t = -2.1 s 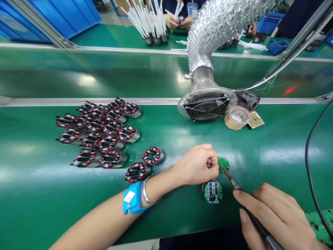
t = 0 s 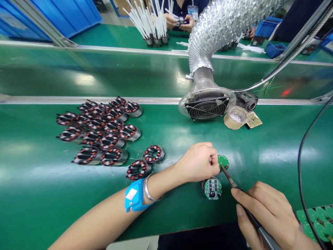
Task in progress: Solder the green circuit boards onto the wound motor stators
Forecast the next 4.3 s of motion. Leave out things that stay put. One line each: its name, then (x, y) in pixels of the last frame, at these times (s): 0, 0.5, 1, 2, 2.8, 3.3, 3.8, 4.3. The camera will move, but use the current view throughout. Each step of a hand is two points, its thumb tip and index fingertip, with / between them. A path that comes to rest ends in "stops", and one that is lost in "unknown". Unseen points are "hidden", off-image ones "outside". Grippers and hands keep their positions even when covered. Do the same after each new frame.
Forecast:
soldering iron: (251, 216) (257, 215) (262, 206) (254, 183) (259, 216) (255, 221) (271, 224) (249, 175)
left hand: (212, 164)/(213, 168) (212, 165)/(212, 168) (213, 165)/(212, 168) (217, 164)/(216, 166) (218, 162)/(216, 165) (219, 161)/(217, 165) (218, 161)/(216, 165) (209, 165)/(213, 165)
right hand: (244, 202)/(232, 194) (250, 206)/(238, 195) (251, 198)/(244, 185) (239, 171)/(234, 160) (248, 203)/(237, 191) (244, 206)/(233, 193) (258, 207)/(250, 197) (232, 170)/(230, 164)

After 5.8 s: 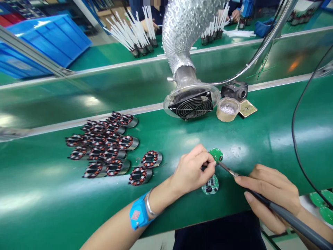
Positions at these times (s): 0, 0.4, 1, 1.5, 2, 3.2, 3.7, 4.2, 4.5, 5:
soldering iron: (266, 201) (263, 204) (273, 172) (238, 156) (234, 152) (229, 158) (229, 158) (248, 162) (254, 170) (253, 169)
left hand: (212, 162)/(213, 165) (211, 162)/(212, 165) (212, 162)/(212, 165) (208, 166)/(217, 170) (216, 160)/(213, 163) (211, 155)/(209, 160) (206, 157)/(207, 161) stops
right hand: (252, 190)/(237, 183) (248, 190)/(233, 184) (249, 156)/(244, 146) (223, 159)/(217, 151) (220, 156)/(211, 147) (219, 152)/(208, 148) (218, 153)/(207, 147) (231, 157)/(220, 143) (243, 171)/(229, 166) (242, 170)/(229, 166)

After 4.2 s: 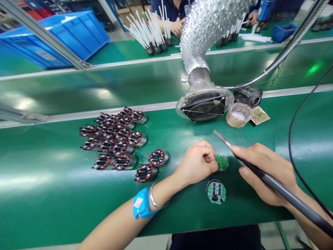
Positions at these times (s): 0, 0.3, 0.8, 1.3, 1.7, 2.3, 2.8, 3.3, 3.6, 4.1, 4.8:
soldering iron: (263, 176) (269, 186) (267, 184) (281, 163) (274, 176) (272, 179) (288, 149) (248, 170) (236, 163) (241, 174) (240, 166)
right hand: (242, 167)/(233, 152) (255, 185)/(240, 177) (253, 183)/(240, 177) (263, 157)/(257, 147) (253, 167)/(244, 159) (252, 177)/(240, 175) (261, 139)/(260, 129) (229, 167)/(225, 168) (221, 154)/(213, 155) (227, 168)/(215, 161) (227, 168)/(216, 160)

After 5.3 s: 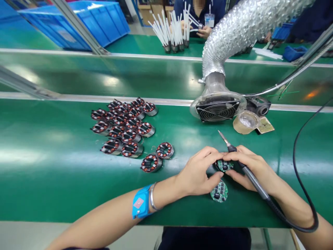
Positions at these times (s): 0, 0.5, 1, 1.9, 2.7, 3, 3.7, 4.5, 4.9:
soldering iron: (243, 167) (245, 164) (239, 170) (234, 180) (238, 177) (241, 174) stops
left hand: (220, 174)/(227, 157) (223, 178)/(227, 158) (225, 180)/(226, 162) (227, 181)/(225, 164) (218, 167)/(212, 169) (212, 169)/(211, 165) (212, 162)/(215, 166) (210, 167)/(215, 168) (214, 170)/(212, 165)
right hand: (230, 170)/(224, 159) (225, 179)/(227, 156) (221, 183)/(225, 160) (223, 178)/(222, 158) (221, 178)/(222, 158) stops

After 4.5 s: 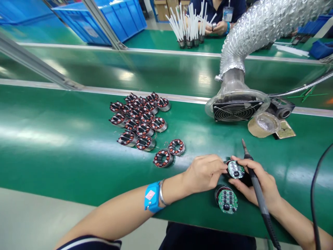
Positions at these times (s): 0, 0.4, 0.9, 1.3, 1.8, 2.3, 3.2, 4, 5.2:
soldering iron: (255, 182) (258, 181) (259, 176) (266, 178) (268, 178) (267, 181) (261, 190) (264, 184) (280, 170)
motor stator with green circuit board: (235, 169) (232, 170) (221, 175) (217, 172) (218, 173) (221, 173) (229, 170) (228, 173) (212, 176)
left hand: (223, 169)/(229, 171) (226, 173)/(225, 167) (224, 174)/(222, 166) (228, 177)/(229, 165) (229, 183)/(229, 168) (233, 184)/(228, 168) (233, 182)/(235, 167) (240, 191)/(234, 171) (222, 223)/(246, 172)
right hand: (233, 179)/(238, 162) (233, 179)/(240, 164) (233, 181)/(239, 164) (239, 180)/(243, 169) (237, 182)/(245, 171) (239, 179)/(245, 177) (236, 182)/(240, 179) (238, 189)/(240, 177) (252, 168)/(256, 161)

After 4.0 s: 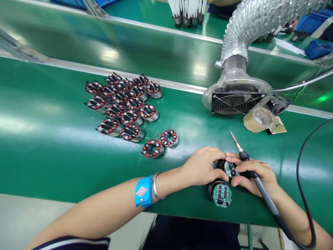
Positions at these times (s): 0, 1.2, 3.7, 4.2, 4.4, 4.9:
soldering iron: (255, 177) (270, 164) (277, 117) stops
motor stator with green circuit board: (228, 168) (226, 171) hidden hidden hidden (129, 28)
strip of round green circuit boards: hidden hidden outside outside outside (314, 244)
left hand: (233, 183)/(228, 164) (215, 215)/(242, 166) unknown
right hand: (231, 182)/(235, 171) (246, 162)/(251, 156) (278, 146)/(292, 138) outside outside (255, 201)/(286, 163)

